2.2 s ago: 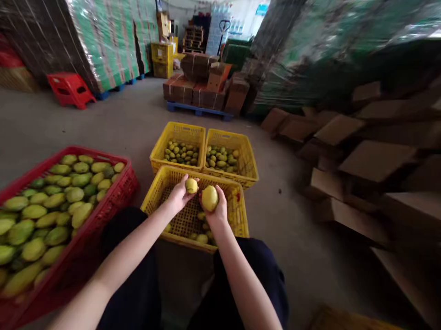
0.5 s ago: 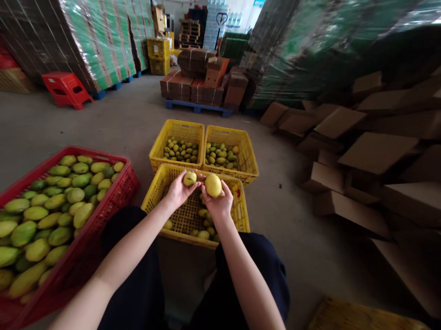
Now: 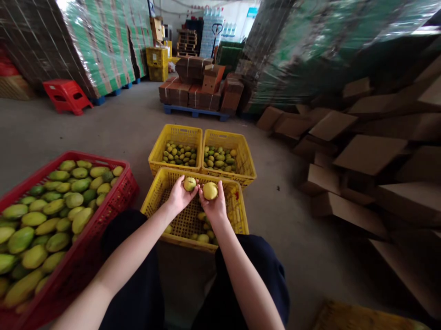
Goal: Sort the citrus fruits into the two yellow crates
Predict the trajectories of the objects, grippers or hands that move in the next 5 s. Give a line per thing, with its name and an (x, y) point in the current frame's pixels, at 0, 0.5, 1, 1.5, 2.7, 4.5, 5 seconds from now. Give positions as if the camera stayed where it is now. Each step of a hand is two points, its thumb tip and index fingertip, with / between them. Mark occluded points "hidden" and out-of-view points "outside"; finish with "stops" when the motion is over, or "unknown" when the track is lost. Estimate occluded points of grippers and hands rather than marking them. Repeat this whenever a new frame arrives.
small yellow lemon with a dark blemish: (189, 184) (186, 271) hidden hidden hidden hidden hidden
large yellow lemon: (210, 191) (231, 197) (226, 205) (197, 293) hidden hidden hidden
green citrus fruit: hidden (180, 195) (180, 195) (180, 195) (180, 195) (256, 225) (242, 213)
light green citrus fruit: hidden hidden hidden hidden hidden (214, 214) (208, 205)
left hand: (185, 176)/(194, 176) (200, 255)/(205, 252) (173, 207)/(174, 201) (164, 211)/(165, 203) unknown
right hand: (218, 181)/(210, 183) (235, 191)/(231, 187) (230, 195)/(227, 196) (181, 245)/(185, 244) (236, 194)/(237, 192) (264, 193)/(258, 196) (257, 189)/(253, 191)

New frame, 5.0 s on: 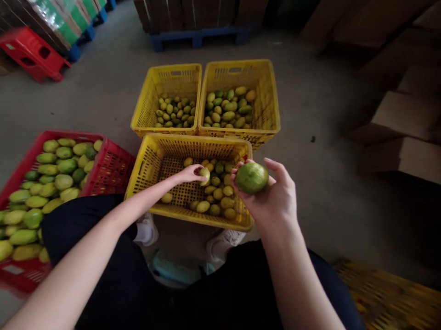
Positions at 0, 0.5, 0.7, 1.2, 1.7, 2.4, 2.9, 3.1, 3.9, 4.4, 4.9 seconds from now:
green citrus fruit: (252, 178) (211, 172) (205, 177) (199, 172) (220, 155) (201, 167) (203, 164) (207, 163) (208, 163) (211, 163) (217, 172)
light green citrus fruit: (204, 175) (147, 175) (156, 167) (153, 153) (165, 163) (143, 168) (142, 170) (149, 170) (151, 165) (153, 162) (153, 159)
left hand: (206, 181)/(206, 171) (150, 151)/(159, 165) (154, 152)/(161, 158) (145, 142)/(160, 144) (167, 173)/(173, 155) (125, 154)/(153, 159) (133, 167)/(154, 159) (144, 166)/(156, 157) (157, 162)/(166, 156) (143, 142)/(159, 151) (139, 138)/(149, 147)
right hand: (262, 158)/(255, 161) (184, 172)/(188, 161) (168, 189)/(173, 172) (162, 183)/(172, 169) (177, 169)/(190, 146) (159, 187)/(150, 170) (163, 185)/(154, 181) (166, 181)/(162, 175) (173, 182)/(159, 174) (177, 168)/(180, 161) (199, 164)/(191, 167)

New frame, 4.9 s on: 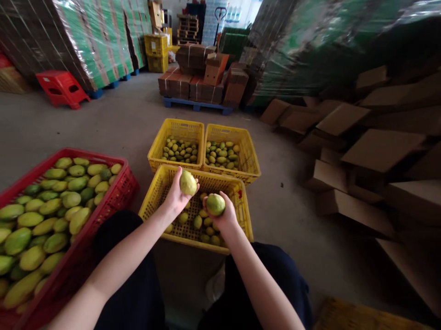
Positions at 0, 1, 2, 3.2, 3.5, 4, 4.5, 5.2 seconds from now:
green citrus fruit: (215, 204) (211, 192) (216, 207) (212, 194) (204, 188) (204, 197) (200, 191) (200, 195)
light green citrus fruit: (188, 183) (186, 185) (187, 194) (190, 193) (194, 195) (187, 187) stops
left hand: (180, 166)/(187, 174) (182, 175)/(190, 173) (188, 171)/(191, 179) (190, 180)/(193, 180) (193, 183)/(200, 176) (180, 171)/(190, 182) (177, 174)/(185, 179) (181, 177)/(190, 175)
right hand: (218, 192)/(213, 193) (215, 190)/(215, 184) (219, 190)/(210, 199) (217, 186)/(216, 180) (185, 201)/(194, 184) (194, 201)/(203, 184) (194, 197)/(205, 186) (204, 188)/(199, 189)

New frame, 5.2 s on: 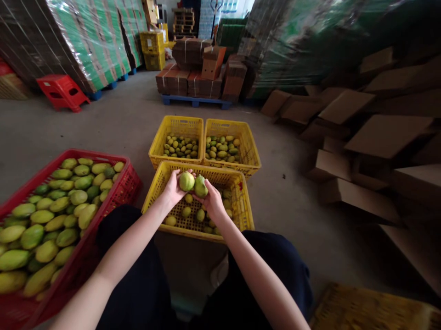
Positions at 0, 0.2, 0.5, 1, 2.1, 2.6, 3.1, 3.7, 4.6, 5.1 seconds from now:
green citrus fruit: (201, 187) (202, 188) (212, 189) (232, 192) (227, 157) hidden hidden hidden hidden hidden
light green citrus fruit: (186, 182) (186, 180) (185, 180) (192, 264) hidden hidden hidden hidden hidden hidden
left hand: (181, 171)/(190, 168) (184, 170)/(190, 166) (185, 169)/(193, 170) (208, 254)/(204, 253) (171, 213)/(170, 208) (198, 230)/(189, 228) (190, 230)/(185, 230) (190, 221)/(184, 229) (185, 204)/(192, 200) (186, 191)/(195, 189)
right hand: (204, 180)/(199, 181) (203, 181)/(201, 181) (216, 177)/(206, 182) (234, 179)/(227, 184) (224, 174)/(217, 177) (184, 259)/(185, 255) (199, 273)/(195, 270) (219, 238)/(217, 239) (201, 217)/(197, 212) (194, 224)/(199, 223)

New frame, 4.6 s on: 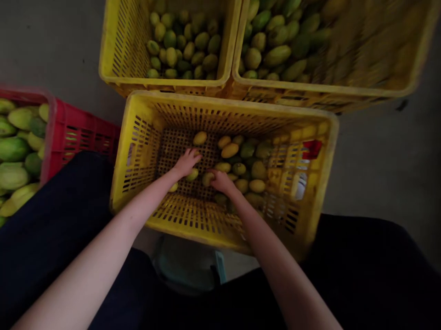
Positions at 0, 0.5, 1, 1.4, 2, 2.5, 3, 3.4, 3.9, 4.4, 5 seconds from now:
yellow lemon: (200, 138) (200, 138) (192, 142) (190, 136) hidden hidden hidden hidden hidden (140, 209) (139, 225)
yellow-green citrus fruit: (220, 198) (205, 187) (206, 187) (207, 188) hidden hidden hidden hidden hidden hidden hidden
left hand: (190, 164)/(200, 157) (190, 145)/(206, 139) (190, 149)/(196, 138) (188, 147)/(188, 127) unknown
right hand: (212, 181)/(207, 172) (201, 192)/(210, 186) (205, 196)/(210, 187) (205, 190)/(208, 181) unknown

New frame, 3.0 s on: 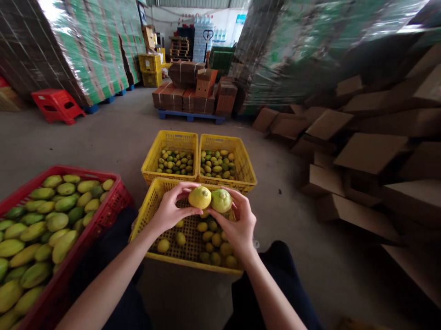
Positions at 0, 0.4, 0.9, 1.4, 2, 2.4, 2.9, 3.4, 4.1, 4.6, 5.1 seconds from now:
yellow lemon: (200, 197) (199, 198) (188, 199) (184, 198) (184, 201) (185, 202) (184, 200) (184, 201) (185, 201) (183, 199) (189, 198)
yellow-green citrus fruit: (220, 200) (220, 206) (216, 202) (213, 206) (214, 214) (216, 209) (216, 210) (215, 210) (210, 211) (207, 208) (207, 204)
left hand: (203, 213)/(199, 188) (195, 195)/(198, 192) (190, 185)/(194, 190) (182, 183)/(190, 184) (182, 185)/(190, 185) (185, 188)/(191, 188) (182, 187)/(189, 189) (185, 187)/(188, 191) (186, 187)/(189, 190) (181, 187)/(187, 191) (185, 189)/(192, 191)
right hand: (210, 209)/(225, 190) (215, 206)/(221, 195) (220, 195)/(217, 196) (221, 189)/(211, 196) (217, 192)/(208, 199) (218, 193)/(211, 196) (219, 195)/(214, 197) (215, 197)/(214, 198) (210, 197)/(208, 199) (208, 198)/(206, 199) (210, 195)/(204, 199)

